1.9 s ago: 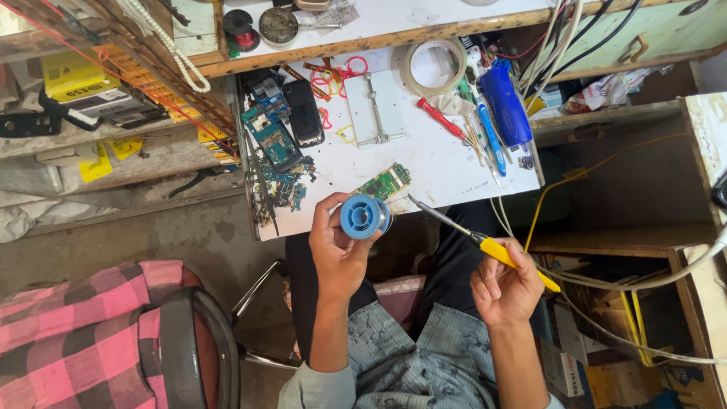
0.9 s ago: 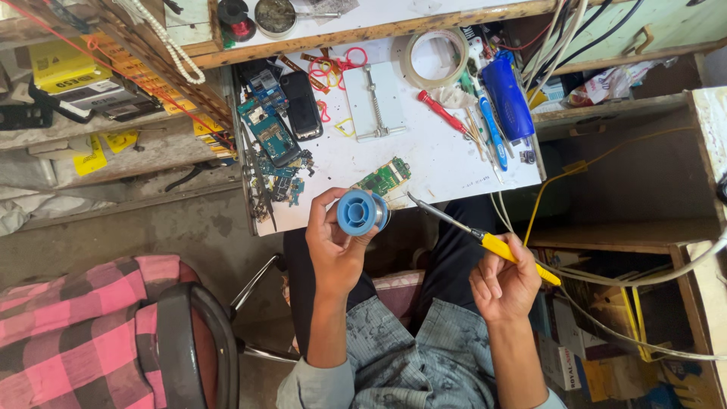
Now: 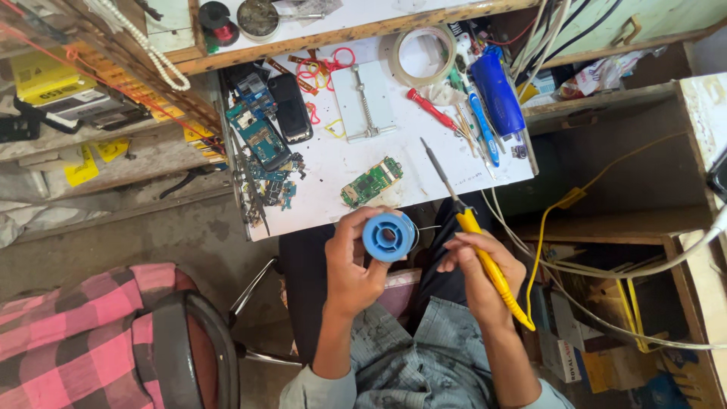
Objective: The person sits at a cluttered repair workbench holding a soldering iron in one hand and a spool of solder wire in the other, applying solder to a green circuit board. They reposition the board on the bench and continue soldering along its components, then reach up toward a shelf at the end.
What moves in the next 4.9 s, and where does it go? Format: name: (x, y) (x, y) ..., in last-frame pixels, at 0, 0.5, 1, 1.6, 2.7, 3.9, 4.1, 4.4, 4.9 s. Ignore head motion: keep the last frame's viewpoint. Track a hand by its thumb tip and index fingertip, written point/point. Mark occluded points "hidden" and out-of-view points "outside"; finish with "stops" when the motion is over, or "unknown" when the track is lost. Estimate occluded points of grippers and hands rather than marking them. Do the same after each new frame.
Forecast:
yellow-handled soldering iron: (465, 216) (450, 209) (464, 209) (481, 210) (471, 206) (486, 230) (484, 227) stops
blue spool of solder wire: (390, 236) (404, 242) (407, 242) (410, 239) (403, 237) (336, 199) stops
left hand: (399, 242)/(380, 209) (412, 250)/(396, 216) (414, 246)/(399, 216) (414, 242)/(402, 213) (416, 246)/(394, 214) (358, 210)/(322, 180) stops
right hand: (462, 249)/(459, 235) (447, 241)/(447, 233) (446, 239)/(450, 238) (451, 231)/(457, 232) (447, 231)/(452, 230) (568, 236)/(502, 226) (555, 227)/(498, 222) (551, 226)/(494, 222) (548, 225)/(495, 222)

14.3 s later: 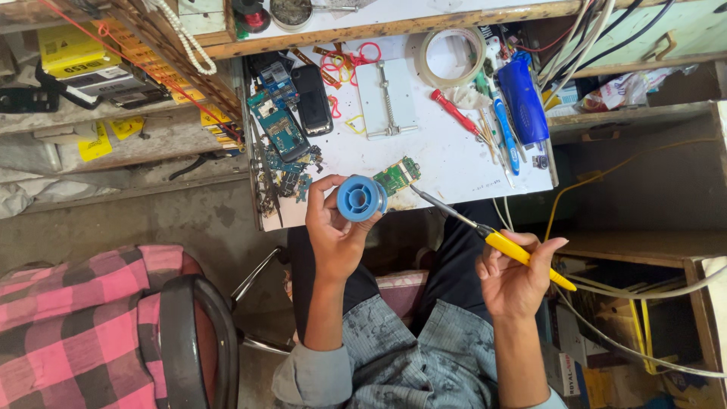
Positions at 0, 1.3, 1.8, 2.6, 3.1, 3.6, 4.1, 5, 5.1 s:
yellow-handled soldering iron: (493, 239) (488, 238) (508, 235) (510, 234) (511, 231) (517, 231) (523, 234) (516, 231) (516, 232)
blue spool of solder wire: (360, 198) (361, 199) (304, 183) (302, 61) hidden hidden hidden hidden hidden
left hand: (380, 210)/(346, 180) (381, 211)/(347, 180) (326, 192)/(293, 162) (323, 53)/(300, 28) (312, 43)/(309, 36) (318, 54)/(308, 40) (363, 179)/(344, 147) (383, 206)/(370, 179) (383, 205)/(371, 180)
right hand: (564, 243)/(510, 235) (561, 243)/(506, 235) (570, 239)/(523, 233) (560, 232)/(520, 233) (562, 234)/(523, 228) (567, 233)/(533, 231) (573, 239)/(544, 238) (568, 236)/(538, 236) (567, 236)/(537, 236)

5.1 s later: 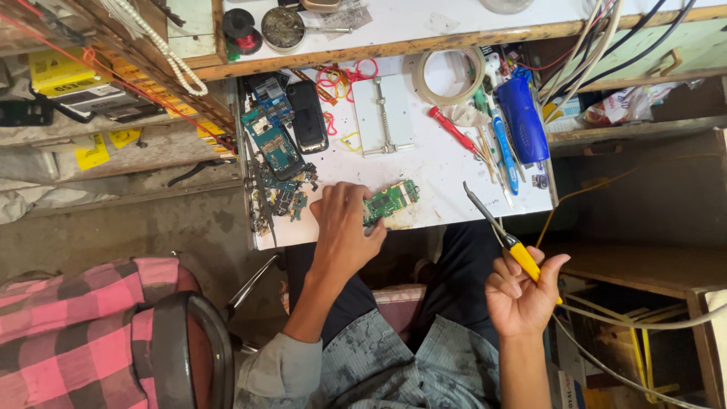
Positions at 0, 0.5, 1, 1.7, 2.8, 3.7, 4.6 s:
yellow-handled soldering iron: (516, 249) (515, 250) (512, 248) (512, 247) (493, 250) stops
green phone circuit board: (387, 201) (395, 202) (389, 187) (398, 194) (404, 194) (397, 191) (395, 187)
left hand: (380, 221)/(368, 196) (385, 219)/(378, 198) (381, 204)/(381, 191) (396, 214)/(380, 191) (387, 210)/(382, 196) (365, 197)/(369, 193) (371, 203)/(372, 194)
right hand: (568, 254)/(537, 255) (569, 256)/(536, 257) (565, 255)/(533, 255) (567, 255)/(534, 253) (548, 254)/(514, 253) stops

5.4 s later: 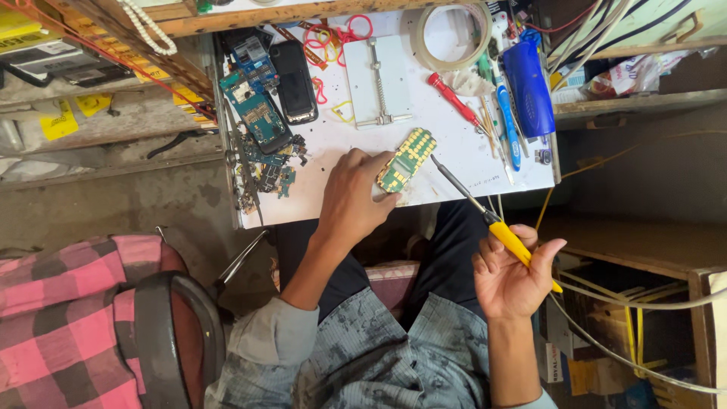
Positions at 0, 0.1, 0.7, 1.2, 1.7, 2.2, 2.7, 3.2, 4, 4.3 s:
yellow-handled soldering iron: (496, 227) (496, 227) (486, 230) (477, 227) (473, 227) (471, 227) stops
green phone circuit board: (406, 160) (409, 162) (413, 156) (412, 157) (412, 156) (420, 160) stops
right hand: (564, 244)/(518, 236) (565, 245)/(518, 234) (505, 245)/(504, 235) (495, 243)/(495, 234) (490, 244)/(490, 234) (484, 242)/(487, 236) (481, 240)/(483, 234) stops

